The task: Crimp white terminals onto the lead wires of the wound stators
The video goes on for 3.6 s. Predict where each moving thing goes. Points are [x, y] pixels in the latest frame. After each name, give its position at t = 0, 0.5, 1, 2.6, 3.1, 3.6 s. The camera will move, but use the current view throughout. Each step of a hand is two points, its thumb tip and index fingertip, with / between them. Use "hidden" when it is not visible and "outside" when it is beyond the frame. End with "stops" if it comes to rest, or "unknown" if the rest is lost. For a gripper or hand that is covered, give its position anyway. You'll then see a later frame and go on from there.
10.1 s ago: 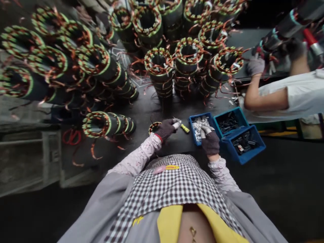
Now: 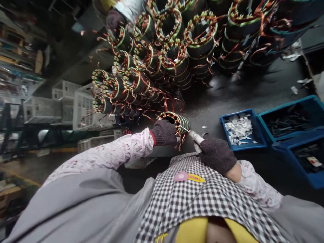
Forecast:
yellow-handled screwdriver: [193, 136] [196, 137] [196, 138] [192, 134] [191, 128] [195, 128]
right hand: [198, 146]/[191, 135] [206, 148]/[196, 140] [200, 148]/[195, 140] [190, 141]/[187, 130] [191, 135]/[187, 128] [192, 134]/[190, 125]

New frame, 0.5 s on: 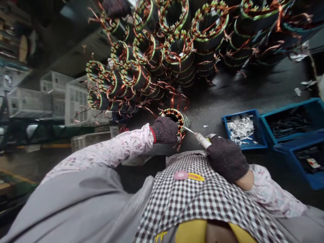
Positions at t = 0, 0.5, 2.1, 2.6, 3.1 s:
yellow-handled screwdriver: [199, 138] [199, 139] [194, 134] [194, 128] [198, 128]
left hand: [178, 137]/[172, 133] [178, 138]/[172, 132] [182, 132]/[172, 125] stops
right hand: [210, 150]/[199, 141] [204, 150]/[198, 141] [193, 141]/[190, 130] [194, 135]/[190, 128] [195, 135]/[193, 125]

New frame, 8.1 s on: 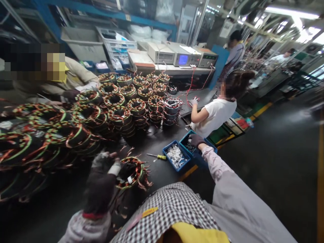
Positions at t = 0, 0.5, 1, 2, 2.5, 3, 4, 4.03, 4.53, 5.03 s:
stack of wound stators: [130, 174] [130, 174] [118, 184] [123, 179] [128, 174] [131, 174] [122, 180] [123, 179] [132, 173] [126, 172]
bunch of black sleeves: [190, 142] [122, 156] [113, 167] [114, 170] [114, 170] [120, 168] [118, 169] [118, 169] [122, 165] [131, 164]
right hand: [187, 140]/[186, 141] [124, 163]/[118, 159] [146, 157]/[147, 149] [148, 166]/[148, 164] [155, 166]/[153, 164] [153, 170]/[151, 170] [148, 174]/[147, 175] [149, 173]/[148, 175] [149, 175]/[148, 173] [139, 172]/[135, 170]

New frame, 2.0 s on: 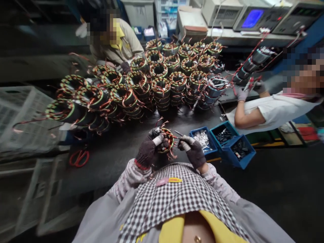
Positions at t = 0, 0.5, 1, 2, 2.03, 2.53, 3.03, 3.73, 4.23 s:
stack of wound stators: [165, 142] [168, 141] [170, 142] [164, 143] [165, 143] [171, 141] [168, 138] [178, 140] [174, 138]
bunch of black sleeves: [154, 133] [154, 133] [159, 133] [157, 133] [157, 133] [161, 131] [168, 133] [162, 131] [165, 133]
left hand: [166, 135]/[162, 132] [165, 136]/[161, 130] [167, 137]/[164, 132] [169, 137]/[166, 134] [169, 138]/[166, 133] [171, 134]/[165, 132] [179, 135]/[174, 133] [170, 133]/[165, 132] [174, 136]/[169, 136]
right hand: [180, 140]/[179, 139] [185, 142]/[183, 140] [181, 145]/[179, 144] [175, 146]/[174, 147] [176, 146]/[174, 147] [175, 147]/[174, 146] [173, 142]/[170, 140] [182, 141]/[179, 141] [178, 139]/[176, 137]

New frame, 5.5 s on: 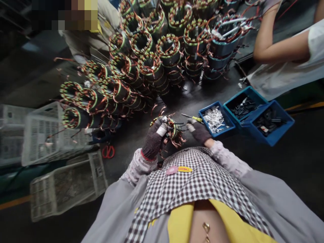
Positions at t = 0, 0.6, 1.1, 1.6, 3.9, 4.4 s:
stack of wound stators: [170, 131] [171, 131] [171, 132] [171, 132] [176, 131] [176, 131]
bunch of black sleeves: [162, 121] [158, 120] [158, 121] [159, 119] [198, 96] hidden
left hand: [169, 121]/[170, 124] [161, 118]/[162, 120] [162, 120]/[163, 119] [165, 123]/[165, 119] [202, 106]/[202, 102] [248, 59]/[252, 59]
right hand: [187, 124]/[185, 123] [190, 132]/[190, 132] [187, 134]/[187, 133] [182, 135]/[183, 135] [192, 130]/[192, 133] [208, 133]/[206, 134]

